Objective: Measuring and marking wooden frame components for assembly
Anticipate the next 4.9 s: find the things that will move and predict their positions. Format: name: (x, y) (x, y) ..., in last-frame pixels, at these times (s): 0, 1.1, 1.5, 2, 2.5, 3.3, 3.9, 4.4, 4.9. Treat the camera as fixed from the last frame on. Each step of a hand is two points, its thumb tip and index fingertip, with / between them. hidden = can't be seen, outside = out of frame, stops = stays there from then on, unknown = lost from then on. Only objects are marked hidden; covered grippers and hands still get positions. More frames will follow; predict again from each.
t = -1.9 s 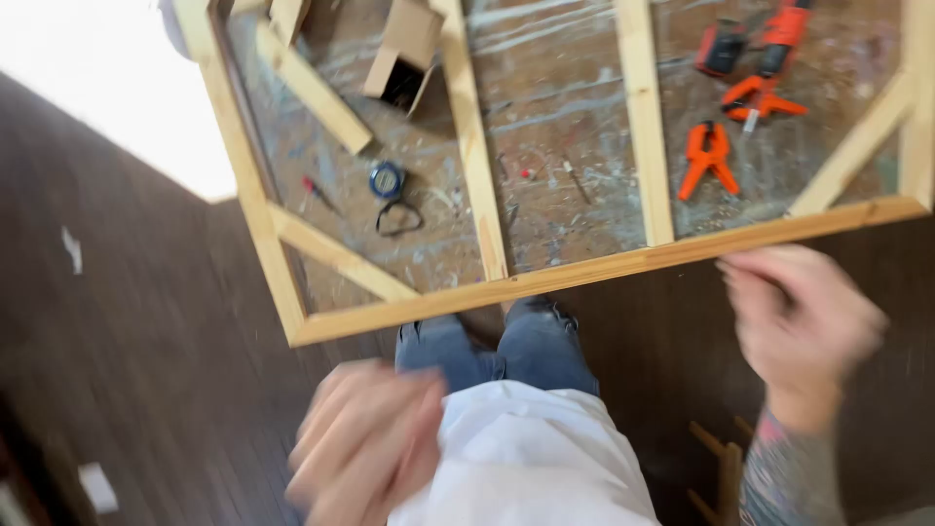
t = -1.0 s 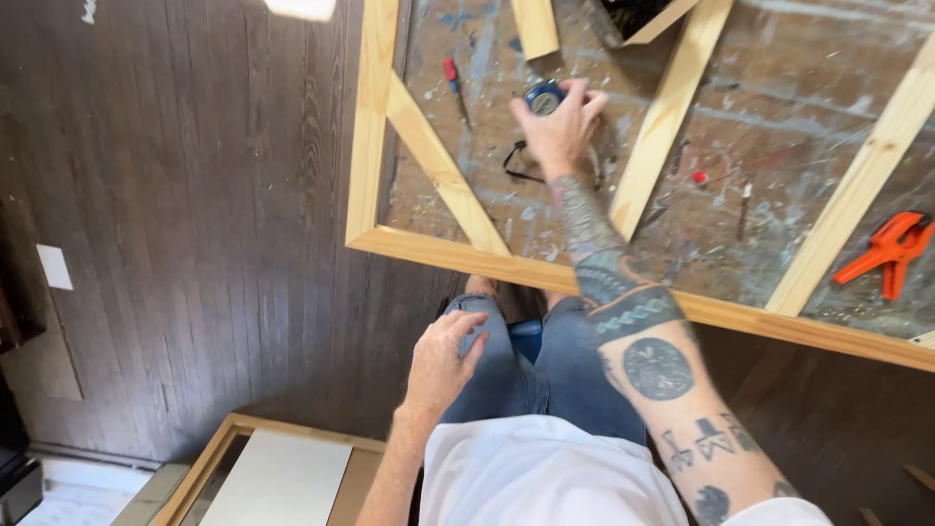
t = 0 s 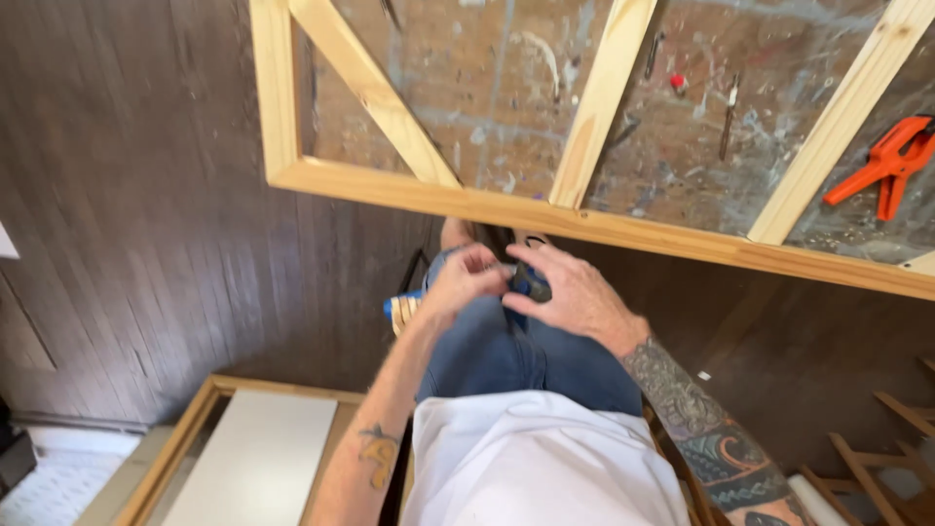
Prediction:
blue and grey tape measure: (529, 283) (680, 223) (682, 222) (692, 224) (709, 225) (716, 220) (709, 222) (709, 214) (675, 214)
left hand: (507, 277)/(496, 265) (464, 189)/(474, 174) (467, 179)/(460, 191) stops
right hand: (503, 302)/(505, 246) (671, 225)/(677, 219) (671, 225)/(675, 221) (672, 224)/(672, 219) (687, 224)/(687, 215) (691, 221)/(696, 212) (688, 222)/(691, 217) (680, 224)/(702, 203) (649, 229)/(664, 195)

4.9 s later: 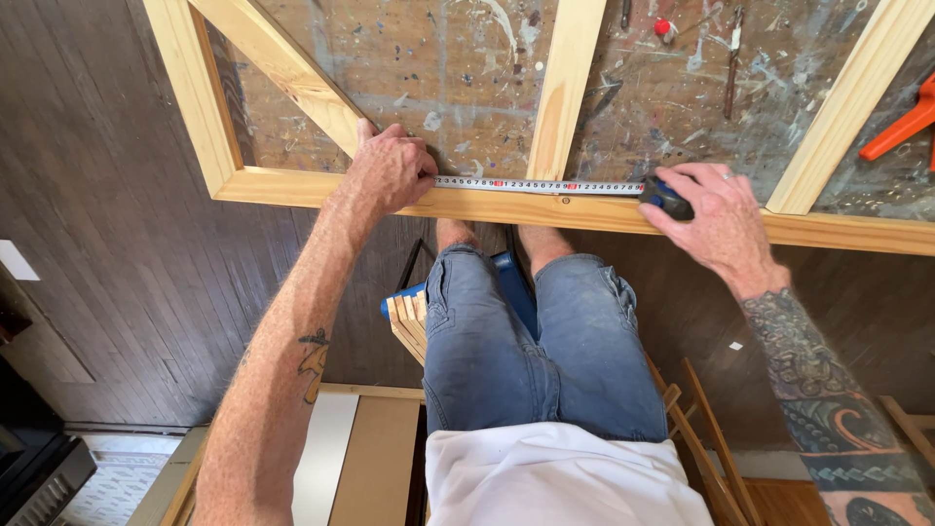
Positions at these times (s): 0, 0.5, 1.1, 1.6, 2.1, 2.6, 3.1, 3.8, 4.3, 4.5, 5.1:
blue and grey tape measure: (668, 197) (632, 198) (715, 208) (717, 207) (711, 204) (678, 196) (612, 170) (644, 157) (628, 166) (614, 166) (596, 190)
pencil with red and blue topper: outside outside outside outside outside outside outside outside (300, 4) (319, 24) (611, 198)
left hand: (430, 176)/(427, 180) (432, 180)/(425, 179) (427, 180)/(424, 182) (426, 178)/(424, 181) (428, 177)/(425, 181) (428, 179)/(429, 177) (429, 178)/(430, 176) (423, 169)/(417, 183) (416, 157)/(408, 142) (425, 178)/(421, 190) (426, 185)/(425, 187)
right hand: (643, 213)/(659, 171) (607, 215)/(622, 176) (706, 222)/(699, 186) (712, 222)/(699, 184) (694, 212)/(695, 182) (660, 208)/(671, 173) (587, 170)/(586, 153) outside (280, 11)/outside (319, 31)/(329, 42) (565, 192)/(589, 179)

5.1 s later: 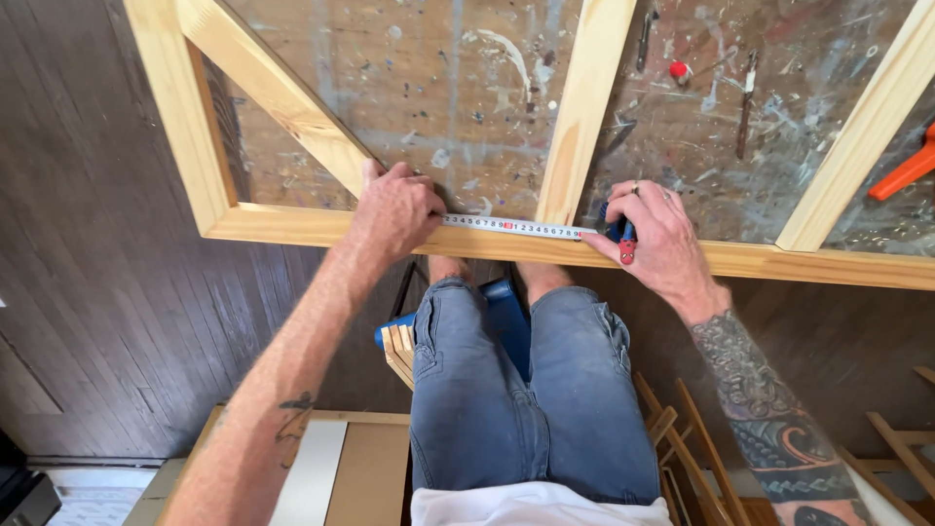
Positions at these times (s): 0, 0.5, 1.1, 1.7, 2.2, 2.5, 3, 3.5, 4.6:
pencil with red and blue topper: (630, 234) (628, 247) (617, 244) (608, 237) (609, 235) (609, 233) (607, 234) (608, 235) (629, 243)
left hand: (439, 220)/(438, 222) (437, 217)/(439, 217) (435, 219)/(437, 220) (437, 222)/(434, 220) (437, 216)/(436, 218) (450, 218)/(435, 218) (542, 230)/(538, 222) (530, 227)/(535, 223) (536, 227)/(543, 222)
right hand: (589, 232)/(615, 220) (596, 236)/(611, 233) (589, 238)/(593, 225) (598, 239)/(598, 232) (591, 230)/(597, 238) (589, 230)/(600, 238) (590, 233)/(602, 241) (596, 233)/(590, 238) (598, 235)/(606, 229)

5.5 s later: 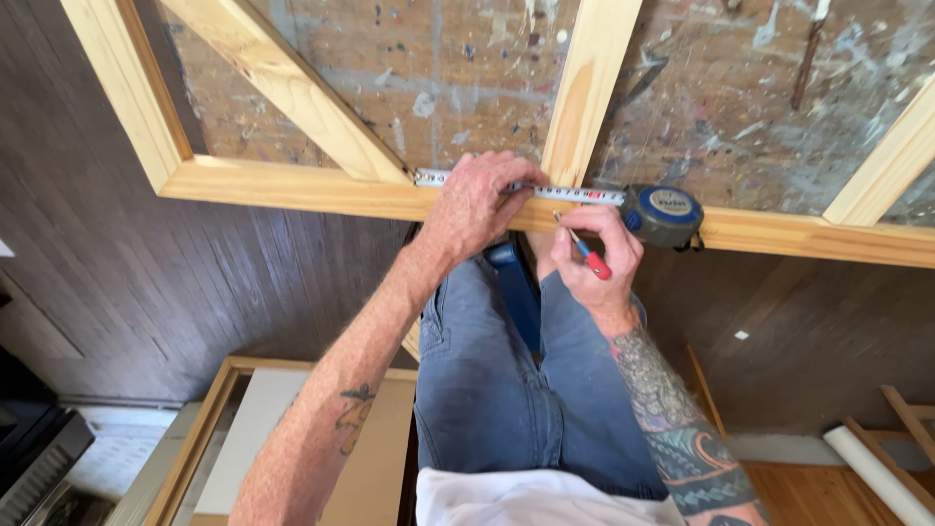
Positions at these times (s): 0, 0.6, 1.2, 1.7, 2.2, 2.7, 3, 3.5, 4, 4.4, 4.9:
blue and grey tape measure: (663, 213) (662, 211) (662, 213) (662, 211) (662, 211) (661, 211) (661, 212) (660, 212) (659, 217) (635, 215) outside
pencil with red and blue topper: (584, 248) (579, 234) (579, 239) (583, 238) (583, 236) (582, 238) (582, 238) (581, 239) (591, 266) (642, 227) outside
left hand: (536, 192)/(542, 187) (533, 190)/(541, 185) (534, 191)/(540, 185) (534, 190)/(540, 186) (534, 189)/(539, 186) (532, 190)/(538, 185) (532, 190)/(537, 187) (533, 191)/(538, 185) (531, 193)/(537, 186) (524, 200)/(539, 192) (899, 309)/(910, 304)
right hand: (560, 226)/(563, 223) (556, 213)/(559, 211) (559, 216)/(560, 214) (564, 215)/(567, 213) (565, 214)/(566, 212) (564, 214)/(564, 214) (562, 215)/(565, 215) (561, 216)/(562, 215) (569, 236)/(552, 225) (616, 225)/(637, 196) outside

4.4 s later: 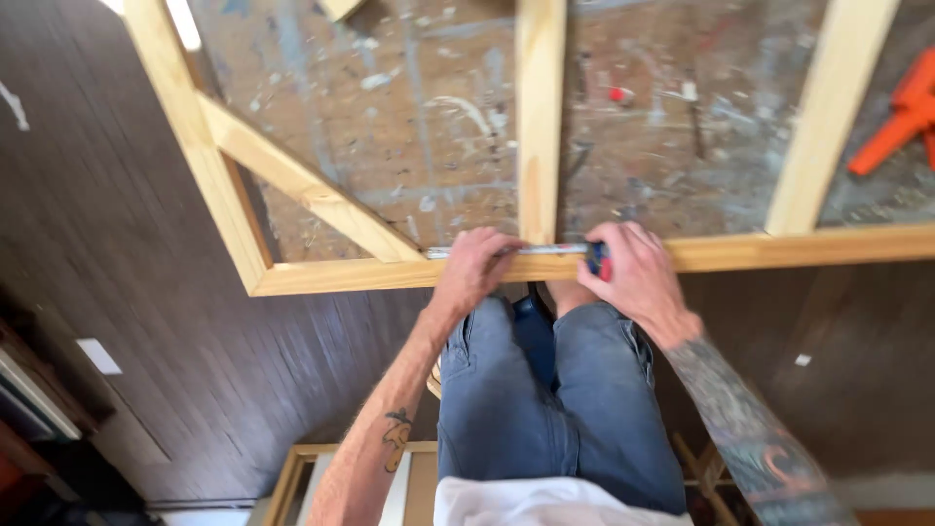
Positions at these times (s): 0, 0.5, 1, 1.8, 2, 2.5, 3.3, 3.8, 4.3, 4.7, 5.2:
blue and grey tape measure: (598, 256) outside outside outside outside outside outside outside outside outside outside
pencil with red and blue topper: (603, 263) outside outside outside outside outside outside outside outside outside outside
left hand: (514, 257)/(523, 250) (845, 299)/(852, 294) outside outside (933, 219)/(933, 216) (921, 217)/(921, 219) (917, 219)/(919, 220) (913, 219)/(913, 220) (893, 219)/(894, 219) (877, 216)/(879, 220) (876, 218)/(878, 220)
right hand: (584, 265)/(594, 241) outside outside outside outside outside outside outside outside outside outside

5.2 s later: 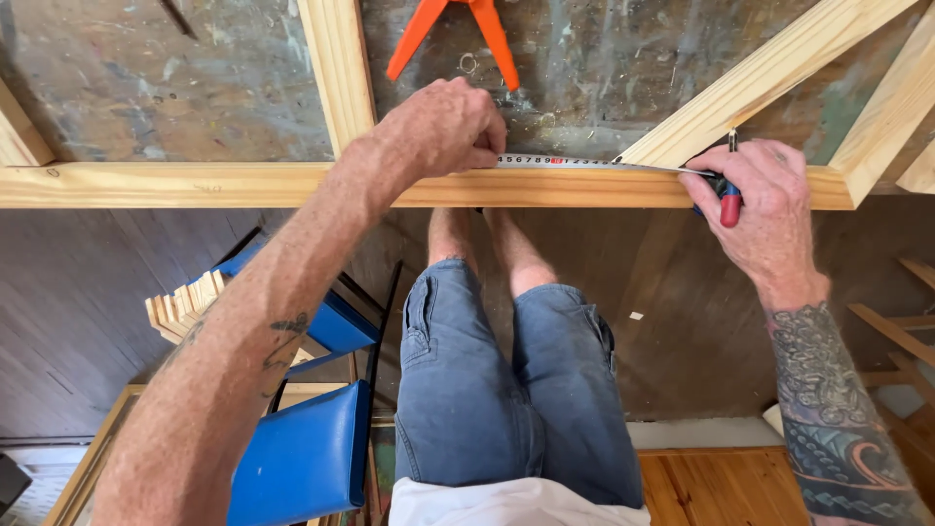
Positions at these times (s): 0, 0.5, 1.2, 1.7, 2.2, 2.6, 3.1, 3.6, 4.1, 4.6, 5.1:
blue and grey tape measure: (719, 190) (720, 185) (721, 186) (724, 200) (726, 200) (724, 198) (726, 197) (729, 196) (729, 196) (723, 203) (832, 332)
pencil with red and blue topper: (730, 193) (734, 184) (735, 184) (758, 194) (512, 211) (509, 195) (512, 191) (514, 190) (514, 190) (747, 225) (842, 333)
left hand: (485, 153)/(492, 156) (482, 154)/(492, 159) (490, 153)/(495, 155) (497, 156)/(498, 157) (485, 141)/(502, 160) (484, 144)/(505, 158) (488, 143)/(504, 156) (488, 146)/(507, 157) (488, 144)/(502, 156) (488, 151)/(496, 154) (562, 208)/(572, 210)
right hand: (687, 168)/(697, 171) (690, 168)/(699, 170) (702, 165)/(704, 174) (704, 178)/(717, 156) (485, 199)/(491, 193) (481, 184)/(486, 184) (484, 181)/(487, 180) (486, 179)/(489, 179) (487, 179)/(490, 179) (669, 234)/(723, 189) (773, 353)/(823, 310)

